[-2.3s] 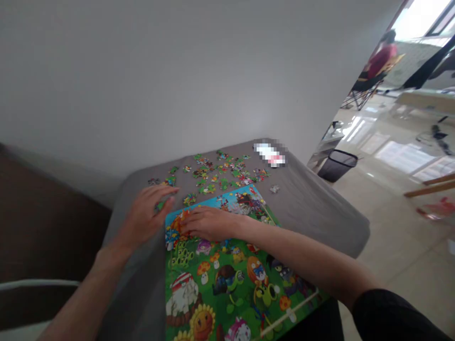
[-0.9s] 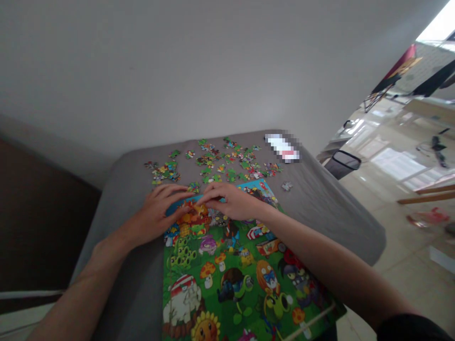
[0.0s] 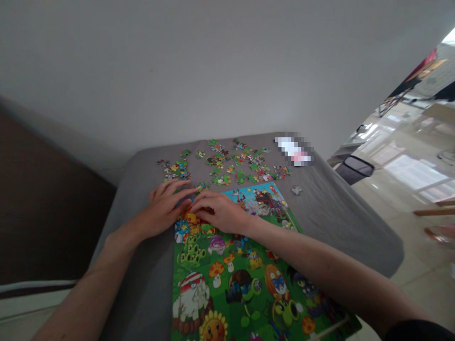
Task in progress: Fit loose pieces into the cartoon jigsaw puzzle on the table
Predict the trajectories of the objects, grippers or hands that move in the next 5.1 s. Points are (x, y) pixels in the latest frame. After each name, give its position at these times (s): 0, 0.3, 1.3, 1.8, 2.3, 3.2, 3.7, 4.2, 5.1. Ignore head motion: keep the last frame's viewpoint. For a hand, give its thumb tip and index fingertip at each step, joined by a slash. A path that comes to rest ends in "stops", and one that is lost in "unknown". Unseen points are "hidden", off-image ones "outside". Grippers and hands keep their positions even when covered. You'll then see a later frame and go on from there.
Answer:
orange and red puzzle piece: (191, 212) (191, 211) (198, 216) (198, 214) (207, 213) stops
left hand: (191, 200)/(197, 192) (190, 201)/(196, 192) (191, 203)/(196, 192) (197, 209)/(200, 194) (199, 210)/(202, 195) (199, 209)/(202, 195) (203, 207)/(206, 193) (202, 207)/(203, 192) (205, 225)/(204, 194)
right hand: (194, 212)/(188, 216) (196, 210)/(188, 214) (200, 227)/(199, 221) (199, 233)/(198, 222) (217, 233)/(204, 203) (220, 221)/(207, 228) (221, 221)/(213, 226) (220, 226)/(211, 228) (216, 225)/(208, 222)

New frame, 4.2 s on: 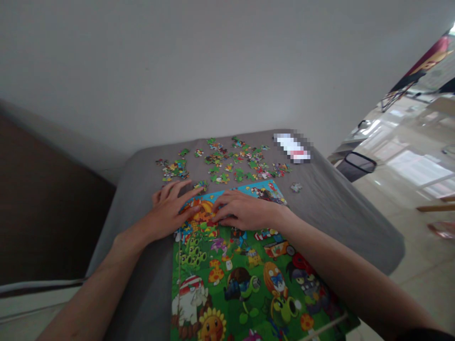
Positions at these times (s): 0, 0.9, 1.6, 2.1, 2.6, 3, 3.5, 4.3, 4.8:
left hand: (201, 205)/(202, 191) (204, 223)/(203, 193) (202, 219)/(204, 197) (202, 218)/(204, 197) (203, 218)/(204, 198) (199, 229)/(201, 196) (193, 224)/(194, 192) (204, 183)/(208, 175) (190, 172)/(197, 173)
right hand: (218, 224)/(210, 227) (215, 224)/(207, 220) (214, 215)/(206, 212) (218, 212)/(200, 204) (214, 215)/(202, 215) (211, 225)/(211, 223) (199, 222)/(197, 221) (200, 226)/(191, 226) (201, 226)/(192, 225)

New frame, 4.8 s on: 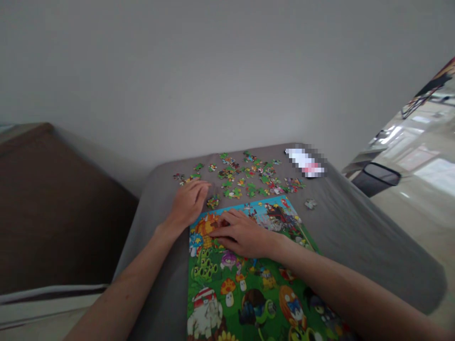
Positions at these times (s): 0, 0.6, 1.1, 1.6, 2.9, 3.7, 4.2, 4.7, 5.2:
orange and brown puzzle piece: hidden hidden (192, 178) (193, 177) (218, 232) (208, 227) (201, 210) (211, 227) (212, 231)
left hand: (206, 186)/(212, 187) (190, 183)/(188, 177) (194, 176)/(193, 174) (193, 171)/(189, 172) (216, 237)/(218, 239) (212, 235)/(209, 234) (209, 208)/(204, 216) (219, 236)/(205, 227) (217, 253)/(203, 229)
right hand: (216, 240)/(207, 238) (217, 240)/(209, 238) (217, 240)/(209, 236) (228, 219)/(222, 220) (234, 216)/(228, 220) stops

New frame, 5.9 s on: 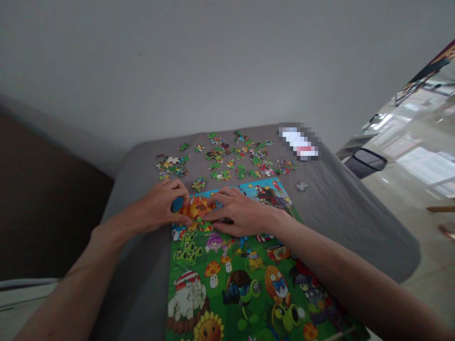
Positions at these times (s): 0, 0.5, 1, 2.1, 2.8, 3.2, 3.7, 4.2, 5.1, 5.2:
orange and blue puzzle piece: (173, 160) (173, 160) (173, 160) (173, 160) (173, 165) (180, 171) (207, 194) (202, 192) (204, 203) (204, 205)
left hand: (197, 223)/(183, 209) (197, 223)/(184, 210) (197, 223)/(185, 211) (170, 167)/(176, 159) (165, 164)/(173, 165) (174, 168)/(177, 166) (208, 193)/(204, 196) (187, 178)/(200, 188) (206, 194)/(205, 188) (205, 199)/(205, 194)
right hand: (211, 227)/(200, 223) (212, 232)/(203, 232) (213, 236)/(202, 234) (204, 245)/(195, 234) (204, 242)/(194, 234) (205, 234)/(194, 230) (207, 205)/(198, 191) (207, 200)/(201, 190) (203, 210)/(203, 206) (204, 209)/(202, 204)

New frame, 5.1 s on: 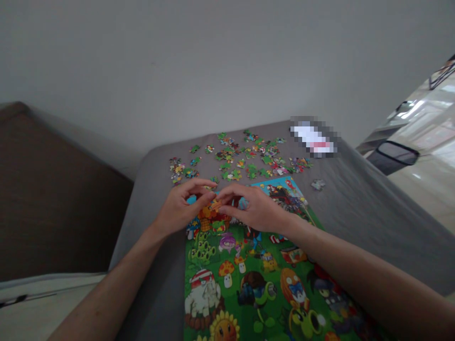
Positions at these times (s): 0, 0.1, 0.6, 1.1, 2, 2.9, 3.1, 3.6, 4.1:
orange and blue puzzle piece: (216, 203) (216, 204) (203, 209) (198, 209) (203, 207) stops
left hand: (218, 193)/(216, 188) (217, 199)/(216, 193) (197, 176)/(204, 184) (191, 172)/(199, 180) (198, 179)/(203, 189) (198, 183)/(203, 191) (196, 180)/(201, 186) (208, 207)/(207, 186) (207, 206)/(209, 187)
right hand: (216, 210)/(215, 205) (216, 209)/(214, 203) (210, 206)/(198, 214) (201, 208)/(194, 213) (201, 237)/(207, 232) (200, 232)/(196, 223) (202, 230)/(197, 223) (201, 229)/(199, 225) (199, 233)/(197, 223)

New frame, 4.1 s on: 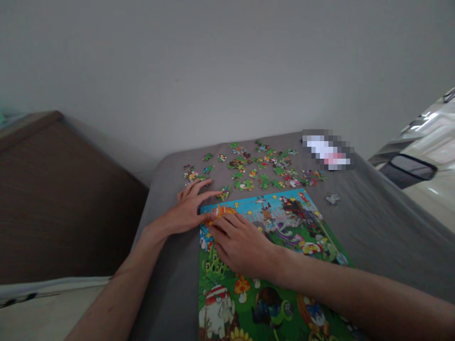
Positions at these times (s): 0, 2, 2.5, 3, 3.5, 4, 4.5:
pink and white puzzle piece: (294, 183) (294, 183) (294, 183) (294, 183) (294, 183) (290, 179) (288, 217)
left hand: (220, 214)/(221, 195) (213, 183)/(209, 182) unknown
right hand: (212, 242)/(210, 231) (276, 165)/(263, 160) (335, 295)/(312, 228) (346, 305)/(317, 235) (364, 267)/(333, 220) (291, 181)/(289, 178) (287, 213)/(282, 207)

